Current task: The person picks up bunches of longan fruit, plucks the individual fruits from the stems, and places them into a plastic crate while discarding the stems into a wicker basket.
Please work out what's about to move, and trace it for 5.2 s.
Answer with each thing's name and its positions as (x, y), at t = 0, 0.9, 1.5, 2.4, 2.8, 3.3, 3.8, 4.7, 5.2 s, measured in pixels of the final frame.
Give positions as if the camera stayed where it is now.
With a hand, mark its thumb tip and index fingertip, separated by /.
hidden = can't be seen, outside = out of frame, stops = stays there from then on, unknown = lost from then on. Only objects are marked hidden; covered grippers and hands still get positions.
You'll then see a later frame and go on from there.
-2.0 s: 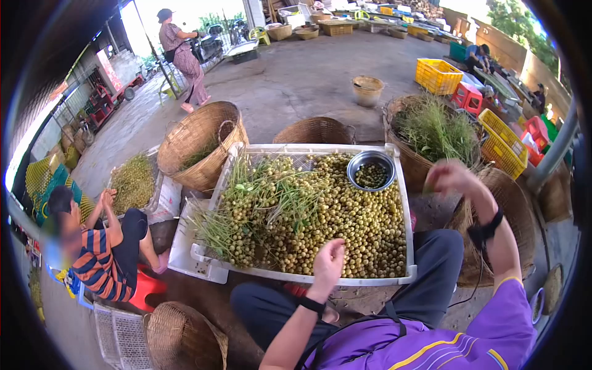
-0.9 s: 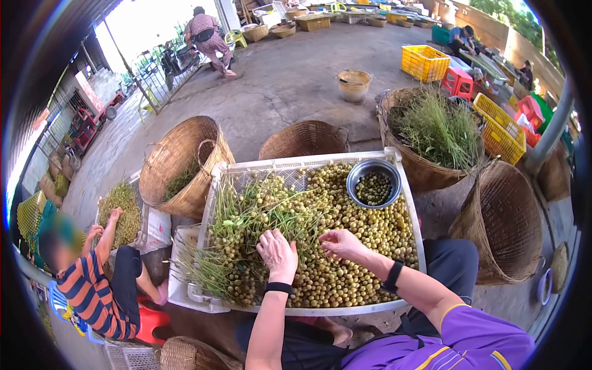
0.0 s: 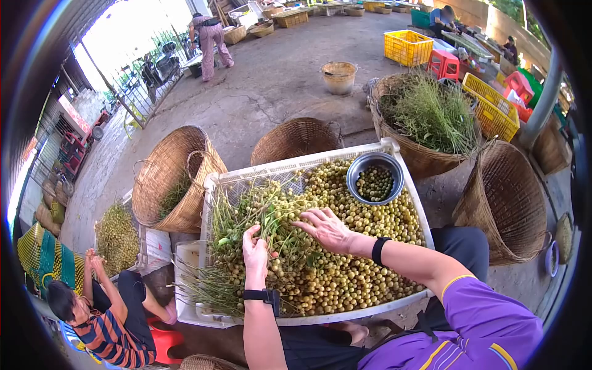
leafy longan bunch: hidden (303, 248) (341, 238) (338, 279) (330, 272) (311, 265) (323, 267) (337, 265) (325, 262)
left hand: (264, 241)/(257, 225) (260, 236)/(251, 223) (279, 250)/(267, 237) (336, 292)/(342, 287) (344, 291)/(344, 293) (302, 288)/(308, 282) (314, 293)/(312, 304) (331, 284)/(341, 280) (322, 282)/(330, 278)
right hand: (319, 233)/(297, 220) (328, 244)/(327, 239) (378, 238)/(387, 235) (363, 293)/(358, 287) (327, 252)/(331, 241) (338, 202)/(334, 210) (341, 202)/(343, 209) (344, 231)/(330, 249) (335, 234)/(340, 235)

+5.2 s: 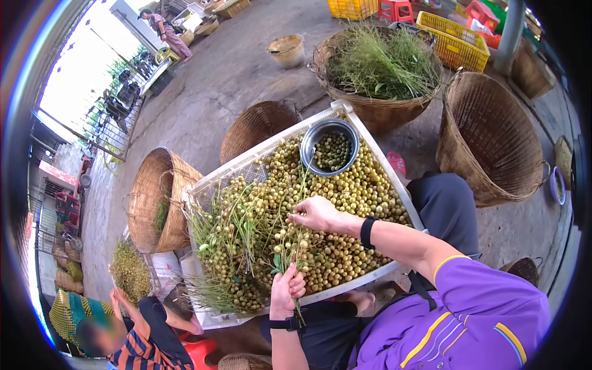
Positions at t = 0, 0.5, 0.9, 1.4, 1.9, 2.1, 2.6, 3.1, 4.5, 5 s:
leafy longan bunch: (290, 246) (285, 250) (290, 246) (301, 244) (298, 245) (299, 246) (298, 245) (301, 241) (302, 236) (305, 239)
left hand: (291, 266)/(299, 260) (278, 271)/(283, 264) (292, 266)/(297, 268) (304, 264)/(304, 276) (296, 265)/(302, 254) (297, 264)/(303, 259) (300, 260)/(310, 263) (303, 257)/(309, 265) (299, 257)/(304, 264) (303, 256)/(309, 262)
right hand: (293, 217)/(301, 216) (302, 196)/(303, 206) (307, 224)/(305, 225) (323, 210)/(319, 209) (322, 238)/(317, 248) (318, 240)/(309, 250) (319, 247)/(313, 244) (334, 221)/(326, 221) (344, 230)/(328, 227) (323, 251)/(315, 248)

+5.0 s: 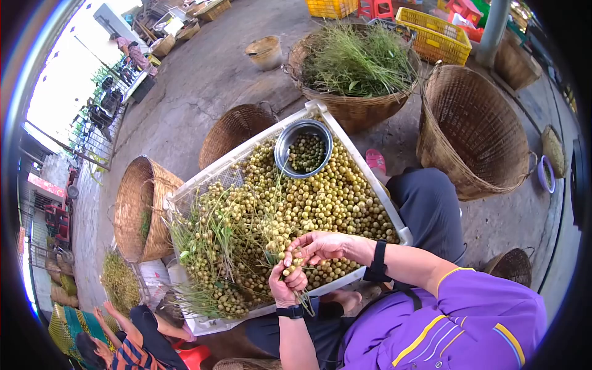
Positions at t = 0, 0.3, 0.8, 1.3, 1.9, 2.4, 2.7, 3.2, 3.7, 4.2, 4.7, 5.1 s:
leafy longan bunch: (279, 243) (278, 241) (275, 230) (275, 236) (280, 235) (278, 234) (279, 234) (278, 234) (277, 242) (283, 244) (275, 248) (267, 249)
left hand: (278, 260)/(285, 266) (281, 265)/(290, 255) (286, 246)/(293, 246) (283, 253)/(288, 258) (295, 251)/(301, 261) (290, 249)/(294, 256) (295, 251)/(298, 259) (295, 251)/(296, 260) (281, 261)/(291, 251) (293, 264)/(303, 254) (282, 267)/(289, 260) (275, 265)/(282, 265)
right hand: (299, 255)/(291, 252) (309, 239)/(301, 233) (294, 242)/(294, 240) (305, 223)/(303, 226) (301, 259)/(305, 251) (305, 256)/(303, 254) (304, 259)/(309, 257) (302, 257)/(304, 253) (309, 252)/(302, 260) (302, 259)/(305, 266) (316, 251)/(306, 257) (318, 259)/(314, 265)

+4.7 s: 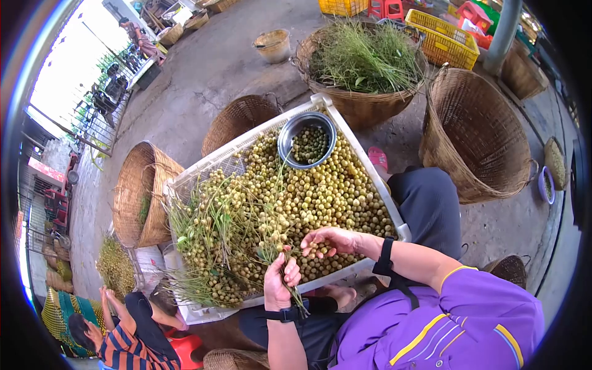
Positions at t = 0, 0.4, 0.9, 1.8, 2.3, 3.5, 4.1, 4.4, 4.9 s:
leafy longan bunch: (274, 236) (265, 237) (269, 237) (257, 251) (277, 250) (265, 224) (266, 220) (263, 217) (261, 217)
left hand: (279, 256)/(286, 249) (272, 254)/(279, 253) (272, 253)/(281, 249) (272, 276)/(278, 268) (290, 274)/(300, 268) (274, 244)/(281, 245) (275, 237)/(280, 237) (272, 237)/(280, 231) (268, 235)/(277, 230)
right hand: (314, 242)/(304, 248) (316, 249)/(311, 256) (314, 249)/(312, 253) (324, 228)/(315, 215) (303, 231)/(292, 233) (304, 192)/(297, 194) (306, 184)/(300, 186) (292, 207)/(291, 209) (304, 198)/(300, 196)

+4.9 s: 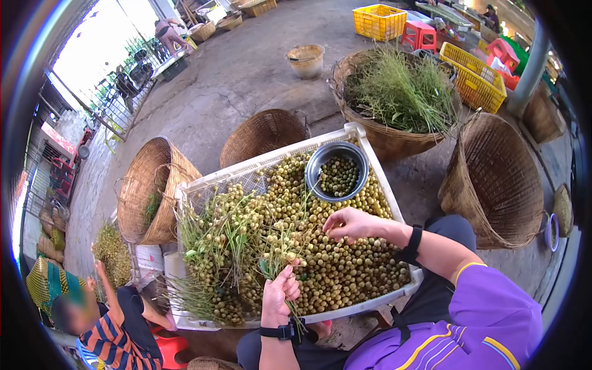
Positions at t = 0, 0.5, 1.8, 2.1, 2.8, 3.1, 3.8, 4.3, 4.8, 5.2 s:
leafy longan bunch: (282, 248) (289, 247) (288, 253) (290, 253) (296, 252) (296, 249) (292, 250) (299, 247) (303, 252) (301, 251)
left hand: (287, 267)/(297, 263) (294, 264)/(305, 261) (303, 271)/(310, 269) (308, 271)/(315, 273) (313, 269)/(314, 285) (310, 265)/(320, 274) (306, 268)/(315, 275) (301, 266)/(319, 271) (303, 266)/(312, 278) (298, 267)/(313, 270)
right hand: (331, 235)/(326, 232) (323, 234)/(316, 236) (324, 257)/(320, 263) (311, 255)/(309, 257) (316, 266)/(327, 267) (318, 254)/(321, 263) (326, 240)/(320, 249) (314, 257)/(309, 258) (314, 259)/(318, 269) (320, 252)/(318, 264)

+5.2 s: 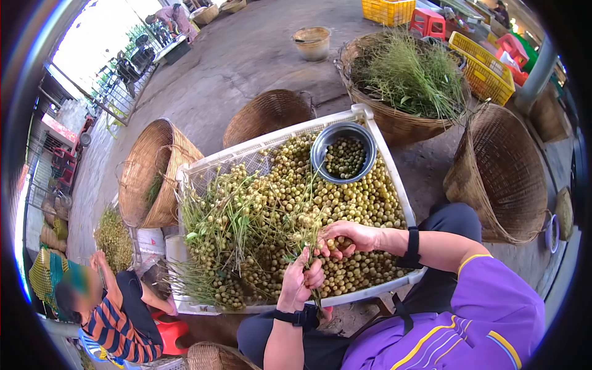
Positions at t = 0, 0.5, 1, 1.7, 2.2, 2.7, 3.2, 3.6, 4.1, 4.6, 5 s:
leafy longan bunch: (306, 234) (309, 237) (308, 234) (325, 237) (320, 239) (319, 252) (335, 266) stops
left hand: (303, 250)/(318, 254) (310, 251)/(318, 251) (307, 248)/(318, 248) (320, 252)/(324, 253) (308, 252)/(314, 248) (308, 264)/(312, 261) (327, 273)/(333, 270) (326, 277)/(333, 268) (326, 277)/(334, 271) (326, 274)/(332, 269) (328, 273)/(331, 272)
right hand: (326, 236)/(324, 247) (326, 243)/(323, 245) (354, 164)/(347, 165) (326, 212)/(321, 230) (344, 218)/(339, 214) (344, 195)/(345, 207) (327, 260)/(321, 258) (333, 230)/(326, 237) (329, 235)/(323, 244) (329, 256)/(327, 256) (327, 249)/(319, 253)

